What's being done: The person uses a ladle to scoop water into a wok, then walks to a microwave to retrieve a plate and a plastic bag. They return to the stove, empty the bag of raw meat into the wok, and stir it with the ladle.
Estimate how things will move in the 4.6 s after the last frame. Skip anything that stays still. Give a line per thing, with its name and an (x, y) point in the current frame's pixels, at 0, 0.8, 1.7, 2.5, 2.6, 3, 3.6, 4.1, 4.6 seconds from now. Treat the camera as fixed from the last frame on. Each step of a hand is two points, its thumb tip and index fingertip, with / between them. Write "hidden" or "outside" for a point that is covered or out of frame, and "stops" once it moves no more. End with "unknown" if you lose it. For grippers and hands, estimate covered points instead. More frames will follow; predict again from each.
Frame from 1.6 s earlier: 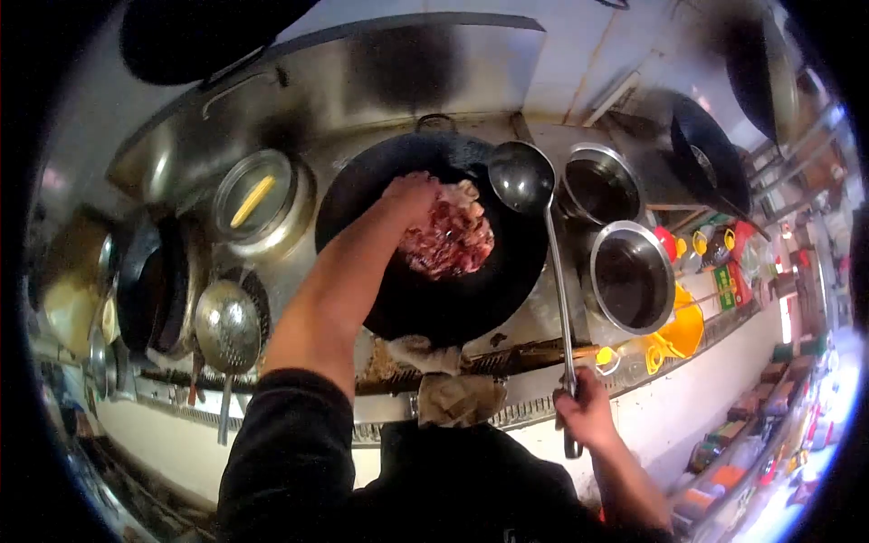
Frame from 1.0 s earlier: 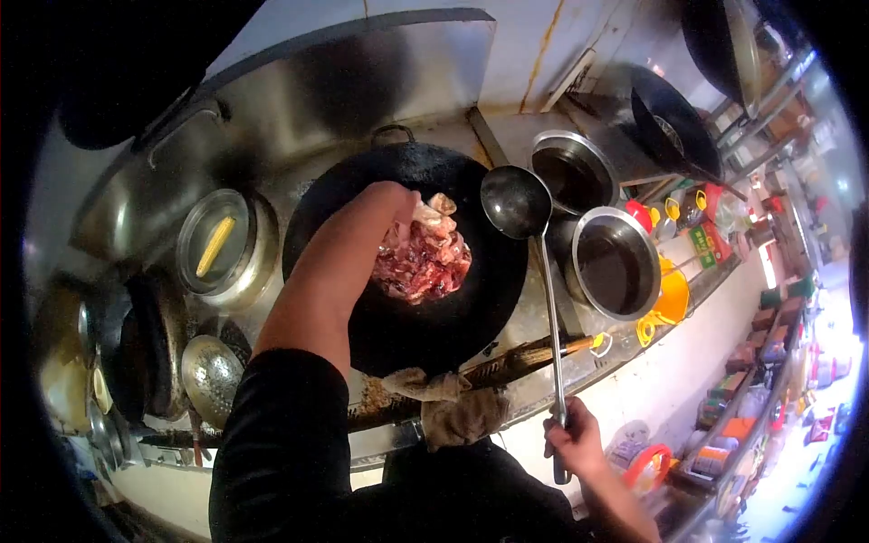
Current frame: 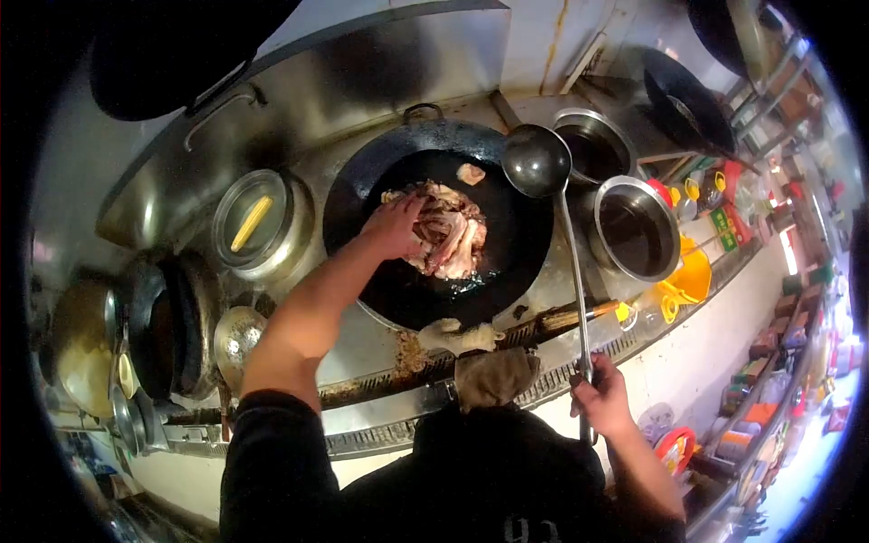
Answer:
long-handled steel ladle: (574, 258) (546, 284) (545, 282) (558, 238) (561, 224) (551, 172) (573, 228) (549, 228) (563, 246)
left hand: (419, 249)/(421, 198) (467, 228)/(462, 212) (433, 236)/(435, 193) (433, 242)/(441, 189) (433, 241)/(439, 189) (431, 234)/(436, 190) (447, 232)/(426, 192) (439, 225)/(426, 209) (431, 228)/(422, 213)
right hand: (576, 381)/(581, 370) (567, 395)/(571, 376) (615, 389)/(617, 372) (680, 322)/(665, 295) (691, 289)/(674, 265) (685, 167)/(670, 153) (648, 321)/(658, 317) (618, 327)/(625, 317) (661, 316)/(658, 296)

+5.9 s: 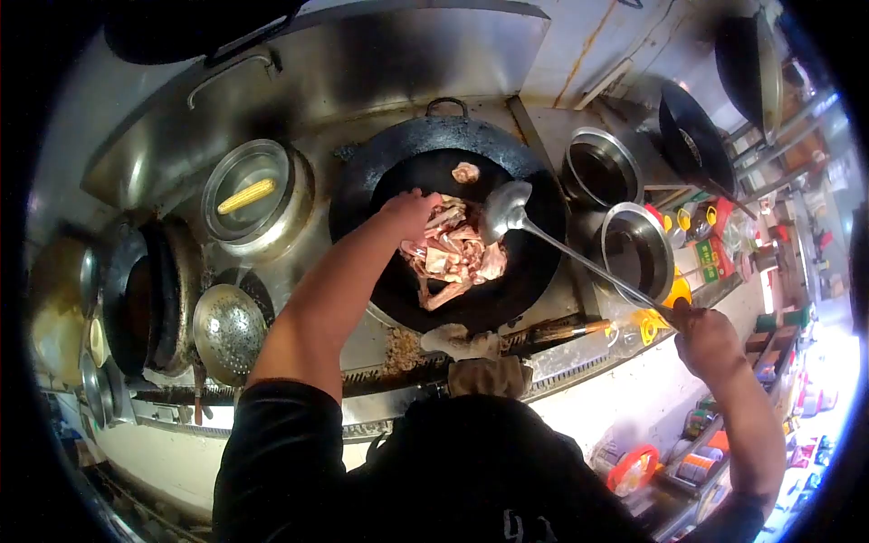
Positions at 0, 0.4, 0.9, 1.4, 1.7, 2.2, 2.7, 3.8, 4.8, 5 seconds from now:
long-handled steel ladle: (577, 258) (572, 223) (577, 230) (533, 295) (505, 308) (549, 273) (554, 242) (578, 249) (557, 278) (559, 282)
clump of raw meat pieces: (451, 246) (451, 247) (447, 243) (447, 244) (449, 238) (462, 241) (468, 243) (460, 233) stops
left hand: (419, 245)/(436, 203) (419, 244)/(436, 204) (422, 245)/(429, 202) (429, 244)/(427, 209) (419, 234)/(428, 206) (437, 241)/(436, 205) (439, 241)/(436, 201) (452, 227)/(451, 191) (406, 210)/(396, 191) (438, 223)/(438, 191)
right hand: (684, 322)/(683, 319) (696, 247)/(690, 238) (704, 245)/(695, 228) (595, 386)/(598, 378) (580, 391)/(583, 382) (650, 337)/(651, 332) (685, 291)/(679, 279) (614, 381)/(618, 368) (582, 404)/(587, 392) (585, 403)/(589, 391)

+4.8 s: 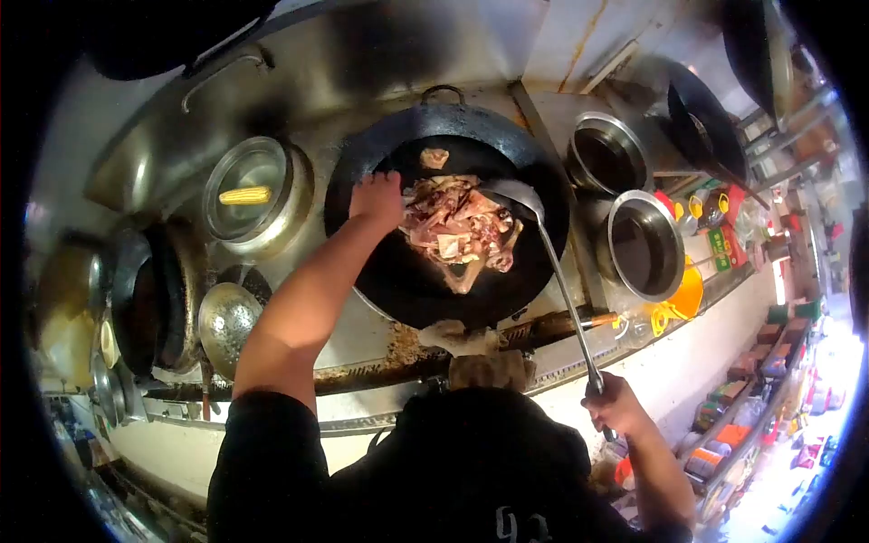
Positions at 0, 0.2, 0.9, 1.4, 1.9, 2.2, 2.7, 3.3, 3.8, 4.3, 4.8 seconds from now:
long-handled steel ladle: (558, 271) (560, 276) (513, 226) (556, 226) (555, 222) (508, 213) (548, 215) (543, 216) (515, 202) (549, 226) (514, 210)
left hand: (401, 203)/(390, 184) (434, 216)/(434, 183) (427, 224)/(428, 207) (427, 219)/(426, 207) (437, 225)/(424, 194) (440, 232)/(423, 194) (440, 240)/(424, 198) stops
right hand: (582, 404)/(588, 391) (585, 404)/(589, 390) (546, 290)/(541, 275) (617, 321)/(605, 288) (605, 335)/(605, 288) (545, 294)/(544, 259) (610, 311)/(591, 275) (589, 310)/(584, 270) (570, 272)/(552, 252) (606, 337)/(599, 283) (551, 281)/(547, 251)

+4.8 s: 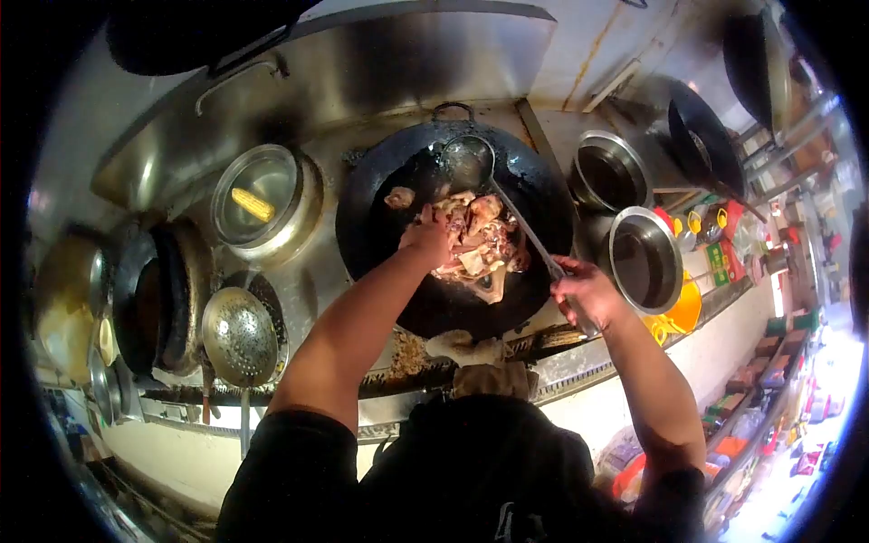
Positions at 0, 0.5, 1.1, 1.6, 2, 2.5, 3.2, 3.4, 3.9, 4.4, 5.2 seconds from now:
long-handled steel ladle: (523, 224) (570, 241) (565, 239) (534, 224) (572, 258) (578, 280) (579, 298) (578, 299) (581, 297) (553, 264) (562, 255)
left hand: (451, 255)/(435, 211) (450, 259)/(433, 208) (448, 266)/(434, 209) (449, 266)/(434, 209) (454, 257)/(442, 208) (472, 231)/(468, 205) (468, 225)/(461, 208) (468, 226)/(462, 209) (472, 238)/(457, 201) (446, 252)/(435, 201) (442, 241)/(461, 196)
right hand: (558, 292)/(553, 264) (632, 329)/(617, 291) (601, 319)/(597, 282) (581, 282)/(561, 259) (616, 363)/(607, 318) (608, 397)/(612, 352) (616, 409)/(620, 368) (614, 409)/(619, 368) (626, 394)/(631, 368) (644, 337)/(640, 316) (678, 272)/(675, 246)

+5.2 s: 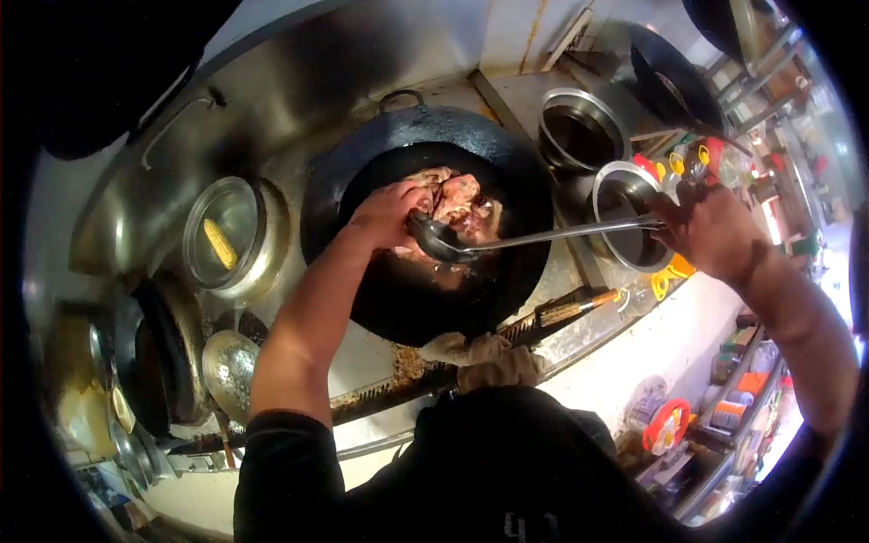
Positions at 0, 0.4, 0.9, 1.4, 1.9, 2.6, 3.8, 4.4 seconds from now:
long-handled steel ladle: (543, 236) (546, 219) (538, 204) (552, 218) (570, 219) (551, 253) (568, 214) (550, 243)
left hand: (414, 241)/(424, 190) (416, 233)/(419, 185) (425, 231)/(412, 182) (422, 224)/(431, 174) (421, 241)/(414, 186) (429, 253)/(412, 188) (453, 225)/(453, 220) (441, 233)/(447, 224)
right hand: (674, 235)/(666, 207) (665, 204)/(679, 184) (661, 183)/(669, 172) (688, 225)/(681, 207) (684, 286)/(695, 286) (638, 318)/(645, 315) (619, 335)/(626, 321) (590, 356)/(596, 349)

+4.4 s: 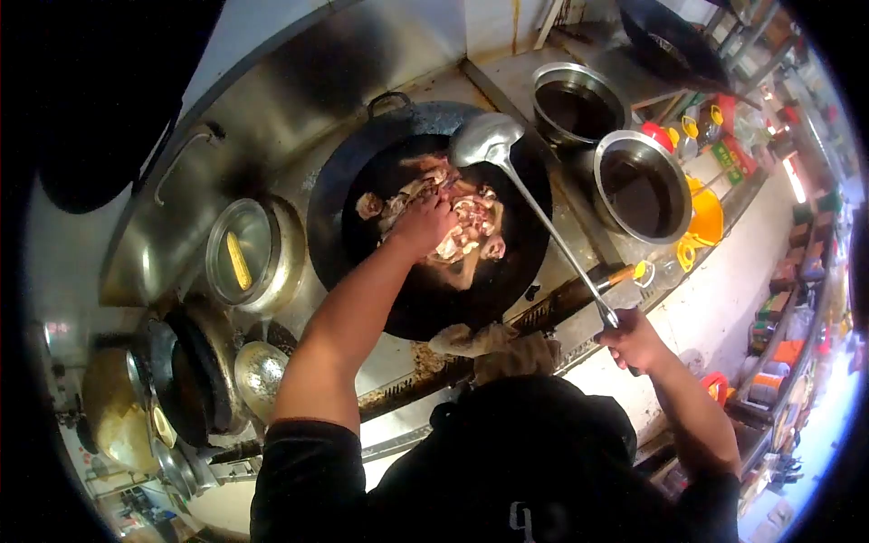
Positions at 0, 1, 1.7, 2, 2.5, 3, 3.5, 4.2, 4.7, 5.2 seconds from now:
long-handled steel ladle: (549, 224) (528, 259) (522, 251) (535, 230) (545, 229) (561, 235) (550, 220) (544, 232) (538, 233) (539, 226)
clump of raw meat pieces: (441, 220) (435, 247) (431, 239) (428, 233) (417, 223) (424, 218) (428, 224) (422, 221) (415, 224) (416, 225)
left hand: (441, 227)/(446, 217) (433, 248)/(434, 234) (451, 273)/(441, 249) (426, 265)/(429, 249) (408, 249)/(386, 221) (393, 229)/(392, 200) (400, 238)/(406, 201) (456, 228)/(432, 193) (445, 243)/(441, 237) (440, 227)/(431, 211)
right hand: (600, 339)/(607, 331) (593, 360)/(597, 353) (593, 333)/(602, 323) (620, 301)/(628, 289) (642, 287)/(647, 282) (664, 261)/(668, 262) (637, 312)/(639, 300) (603, 337)/(607, 324) (598, 336)/(602, 325) (595, 336)/(601, 327)

